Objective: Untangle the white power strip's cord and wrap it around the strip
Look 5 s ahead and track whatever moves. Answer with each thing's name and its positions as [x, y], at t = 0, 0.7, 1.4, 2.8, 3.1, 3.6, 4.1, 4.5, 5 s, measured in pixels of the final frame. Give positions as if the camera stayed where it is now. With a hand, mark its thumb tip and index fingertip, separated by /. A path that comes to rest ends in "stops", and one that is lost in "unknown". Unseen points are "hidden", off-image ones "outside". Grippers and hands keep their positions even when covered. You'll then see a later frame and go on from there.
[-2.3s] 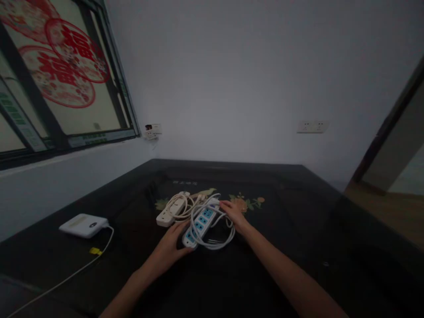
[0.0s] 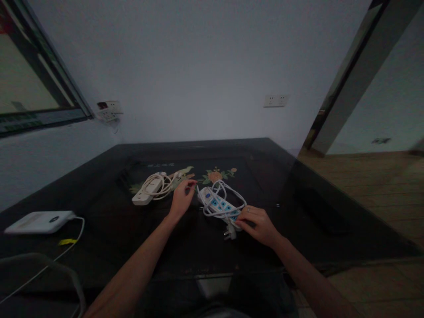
left hand: [194, 186]/[197, 184] [222, 218]/[218, 212] [220, 216]/[219, 214] [220, 220]/[220, 211] [222, 220]/[222, 214] [215, 203]/[221, 196] [198, 183]/[198, 179] [174, 175]/[176, 175] [174, 177]/[176, 175]
right hand: [236, 222]/[237, 225] [236, 241]/[229, 227] [233, 238]/[225, 226] [233, 217]/[227, 208] [233, 212]/[225, 203] [231, 213]/[222, 203] [229, 211]/[227, 197] [214, 206]/[216, 193] [215, 209]/[216, 196]

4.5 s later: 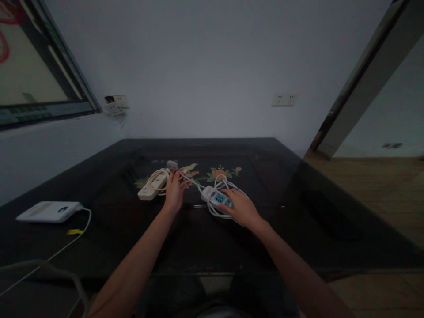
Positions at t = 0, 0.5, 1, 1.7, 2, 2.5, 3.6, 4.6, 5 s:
white power strip with blue sockets and cord: [224, 201] [224, 201] [224, 202] [217, 208] [217, 209] [219, 208] [223, 210] stops
left hand: [180, 171]/[181, 171] [180, 173]/[182, 171] [179, 175]/[179, 172] [173, 172]/[176, 170] [174, 172]/[179, 169] [185, 173]/[189, 173] [191, 178]/[188, 176] [197, 182]/[202, 182] [210, 188]/[212, 184]
right hand: [219, 204]/[221, 191] [220, 207]/[221, 194] [221, 207]/[221, 195] [217, 216]/[215, 202] [217, 216]/[215, 201] [216, 212]/[215, 201] [231, 185]/[231, 184] [228, 196]/[225, 196] [227, 196]/[224, 194]

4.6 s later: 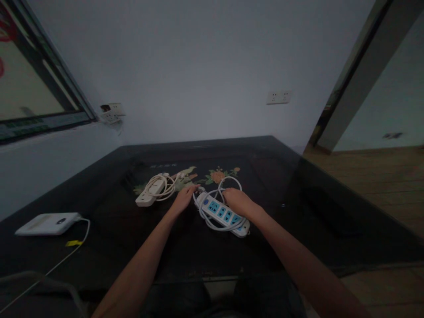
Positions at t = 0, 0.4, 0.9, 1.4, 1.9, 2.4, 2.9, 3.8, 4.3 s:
white power strip with blue sockets and cord: [221, 213] [222, 214] [222, 216] [222, 219] [222, 219] [223, 219] [228, 216] [228, 216] [227, 223]
left hand: [195, 186]/[200, 186] [208, 191]/[210, 187] [209, 191]/[209, 187] [215, 187]/[214, 194] [223, 186]/[220, 193] [222, 187]/[222, 191] [221, 186]/[221, 190] [225, 189]/[229, 189] [230, 192]/[233, 193]
right hand: [227, 198]/[223, 199] [225, 199]/[222, 196] [226, 192]/[228, 196] [225, 191]/[227, 191] [226, 189]/[226, 191] [236, 198]/[236, 198] [248, 193]/[248, 197] [284, 161]/[278, 163] [268, 165]/[270, 165]

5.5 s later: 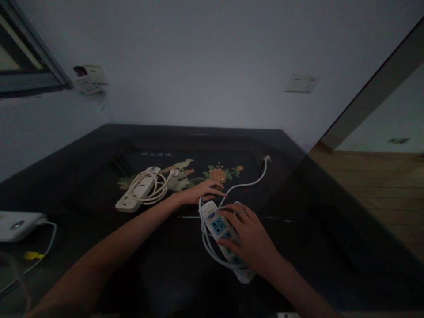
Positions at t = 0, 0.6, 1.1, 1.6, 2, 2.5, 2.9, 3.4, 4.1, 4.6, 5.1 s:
white power strip with blue sockets and cord: [225, 237] [228, 233] [232, 231] [237, 231] [242, 232] [239, 233] [236, 233] [235, 230] [234, 229] [233, 226] [234, 230]
left hand: [215, 198]/[226, 199] [200, 204]/[201, 202] [202, 190]/[204, 190] [213, 180]/[222, 173] [215, 171]/[235, 161] [194, 184]/[209, 172] [220, 267]/[233, 246] [215, 243]/[237, 238] [246, 251]/[241, 253] [272, 257]/[266, 254] [201, 263]/[201, 251]
right hand: [219, 240]/[217, 215] [224, 230]/[220, 205] [255, 223]/[250, 204] [276, 253]/[271, 252] [277, 248]/[275, 253] [250, 249]/[246, 248] [246, 247]/[240, 249] [284, 253]/[280, 253] [269, 262]/[268, 259] [266, 258]/[263, 258] [267, 256]/[262, 251]

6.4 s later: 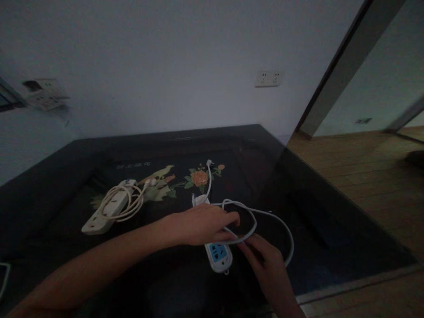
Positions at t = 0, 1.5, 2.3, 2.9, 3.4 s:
left hand: [235, 238]/[237, 227] [131, 185]/[140, 185] [206, 194]/[215, 200] [222, 191]/[226, 193] [214, 196]/[211, 195]
right hand: [240, 242]/[232, 237] [278, 250]/[269, 238] [270, 256]/[262, 232] [270, 246]/[261, 238] unknown

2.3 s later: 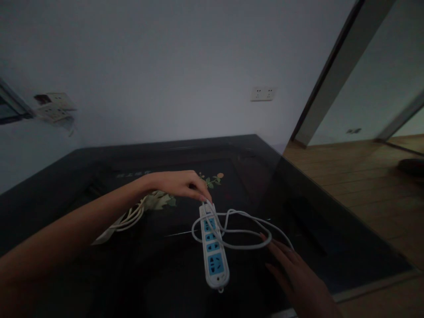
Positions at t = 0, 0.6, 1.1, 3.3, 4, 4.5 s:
white power strip with blue sockets and cord: [213, 242] [212, 242] [213, 242] [211, 244] [205, 240] [174, 256]
left hand: [206, 201]/[215, 207] [221, 199]/[225, 201] [214, 203]/[210, 203] [239, 253]/[245, 249] [210, 212]/[211, 201] [187, 222]/[194, 206]
right hand: [270, 265]/[261, 240] [269, 254]/[261, 246] unknown

